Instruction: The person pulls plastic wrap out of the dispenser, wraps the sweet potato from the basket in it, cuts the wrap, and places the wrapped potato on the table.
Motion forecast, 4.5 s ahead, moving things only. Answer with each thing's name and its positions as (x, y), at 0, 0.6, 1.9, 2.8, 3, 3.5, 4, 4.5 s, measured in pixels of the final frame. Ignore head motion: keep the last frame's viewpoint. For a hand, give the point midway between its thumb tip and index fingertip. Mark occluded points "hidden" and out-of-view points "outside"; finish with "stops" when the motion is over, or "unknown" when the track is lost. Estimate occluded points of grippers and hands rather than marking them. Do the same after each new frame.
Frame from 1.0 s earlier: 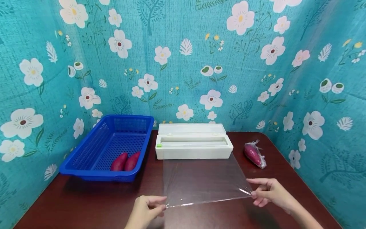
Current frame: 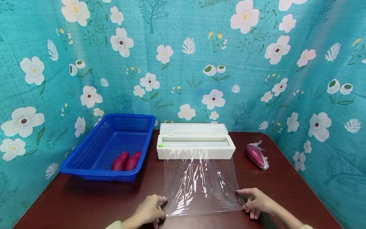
purple sweet potato: (120, 162) (120, 162) (120, 162) (120, 162) (121, 160) (120, 160) (119, 151) (125, 137)
left hand: (168, 209) (168, 209) (125, 151) (118, 162) (119, 164) (119, 162) (119, 149) (123, 136)

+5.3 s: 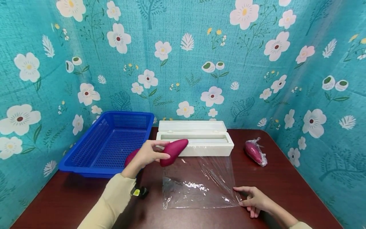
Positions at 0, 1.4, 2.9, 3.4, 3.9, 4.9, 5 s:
purple sweet potato: (173, 152) (198, 183) stops
clear plastic wrap sheet: (199, 181) (202, 178) (199, 179) (199, 179) (199, 177) (199, 173) (199, 173)
left hand: (173, 150) (199, 180) (169, 213) (168, 210) (170, 205) (171, 194) (170, 191)
right hand: (240, 197) (239, 198) (241, 197) (242, 201) (241, 200) (241, 190) (240, 189)

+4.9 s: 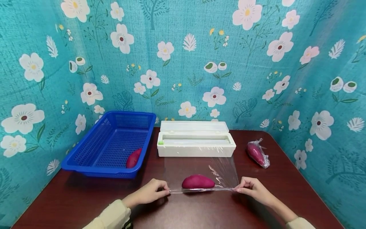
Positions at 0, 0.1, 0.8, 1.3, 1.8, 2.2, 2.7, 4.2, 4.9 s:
purple sweet potato: (198, 183) (198, 183) (198, 183) (197, 176) (196, 173) (197, 169) (195, 165) (194, 158) (193, 161)
clear plastic wrap sheet: (201, 174) (200, 174) (200, 170) (199, 169) (199, 168) (198, 165) (196, 161) (194, 156) (194, 160)
left hand: (172, 194) (171, 191) (172, 178) (177, 181) (177, 175) (177, 173) (176, 163) (181, 159) (182, 163)
right hand: (242, 191) (242, 190) (234, 183) (229, 184) (227, 179) (229, 174) (224, 165) (211, 159) (209, 163)

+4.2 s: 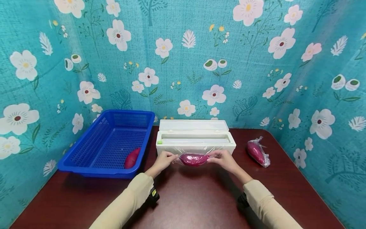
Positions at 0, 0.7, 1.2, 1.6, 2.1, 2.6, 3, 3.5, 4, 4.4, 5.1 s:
green slide cutter: (160, 142) (160, 142) (160, 142) (160, 142) (160, 142) (160, 142) (160, 142) (161, 143) (162, 143) (165, 142) (175, 143)
left hand: (180, 159) (181, 163) (176, 148) (169, 139) (167, 141) (167, 140) (165, 142) (166, 142) (167, 141) (168, 142) (169, 144)
right hand: (210, 159) (209, 162) (209, 161) (210, 157) (204, 149) (175, 140) (162, 142) (162, 142) (165, 143) (167, 143) (177, 143)

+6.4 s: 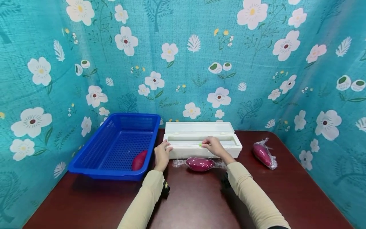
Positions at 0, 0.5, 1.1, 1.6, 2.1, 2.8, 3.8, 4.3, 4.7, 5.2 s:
green slide cutter: (201, 144) (202, 145) (215, 145) (223, 145) (229, 145) (238, 145) stops
left hand: (174, 146) (175, 146) (175, 146) (175, 146) (175, 145) (174, 145) (178, 148) (180, 147) (193, 159) (194, 164)
right hand: (205, 145) (208, 146) (221, 146) (228, 146) unknown

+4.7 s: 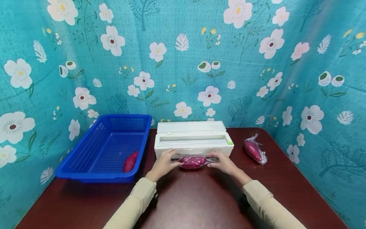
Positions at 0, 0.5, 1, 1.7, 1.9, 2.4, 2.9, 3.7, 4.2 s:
purple sweet potato: (193, 162) (192, 163) (195, 171) (195, 179) (195, 179) (196, 185) (195, 181) (195, 177) (195, 177)
clear plastic wrap sheet: (193, 161) (192, 162) (195, 169) (195, 178) (195, 178) (196, 184) (195, 180) (195, 176) (195, 176)
left hand: (184, 159) (186, 163) (187, 168) (186, 183) (186, 182) (186, 185) (185, 183) (188, 176) (188, 177)
right hand: (210, 161) (206, 162) (209, 172) (210, 178) (210, 182) (214, 187) (214, 180) (207, 177) (205, 178)

